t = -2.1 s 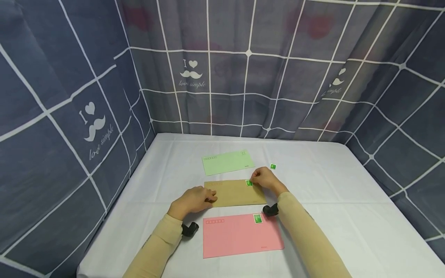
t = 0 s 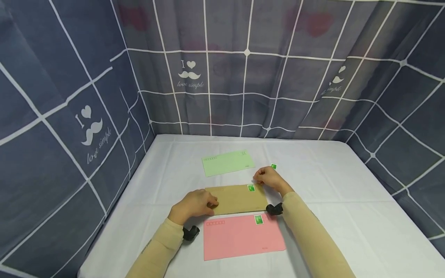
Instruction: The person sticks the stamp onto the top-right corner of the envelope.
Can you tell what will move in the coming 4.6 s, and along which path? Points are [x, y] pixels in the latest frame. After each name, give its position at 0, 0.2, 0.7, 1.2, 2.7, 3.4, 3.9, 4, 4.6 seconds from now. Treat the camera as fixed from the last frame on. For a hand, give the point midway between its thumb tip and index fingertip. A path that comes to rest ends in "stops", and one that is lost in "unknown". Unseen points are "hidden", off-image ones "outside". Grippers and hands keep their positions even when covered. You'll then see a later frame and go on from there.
left hand: [213, 212] [215, 211] [216, 204] [211, 190] [213, 174] [214, 173] [214, 175] stops
right hand: [253, 179] [255, 180] [258, 181] [259, 181] [259, 183] [260, 181] [266, 178] [267, 176] [273, 174]

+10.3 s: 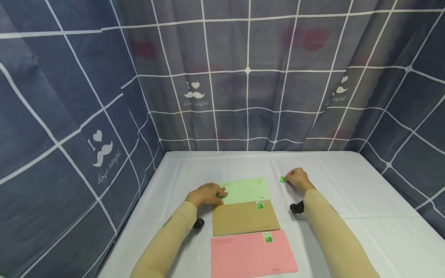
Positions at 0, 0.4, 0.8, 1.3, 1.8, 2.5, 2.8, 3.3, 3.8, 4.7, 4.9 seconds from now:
green postage stamp: [282, 180] [282, 180] [281, 181] [278, 180] [276, 182] [272, 183] [270, 182] [266, 181] [264, 181] [258, 180] [257, 179]
right hand: [286, 181] [285, 181] [284, 181] [281, 181] [279, 182] [274, 183] [273, 181] [269, 181] [266, 181] [260, 180] [259, 179]

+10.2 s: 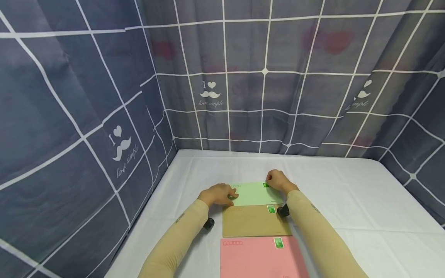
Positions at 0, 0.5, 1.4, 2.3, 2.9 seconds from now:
right hand: [267, 184] [267, 184] [268, 182] [263, 193] [264, 192]

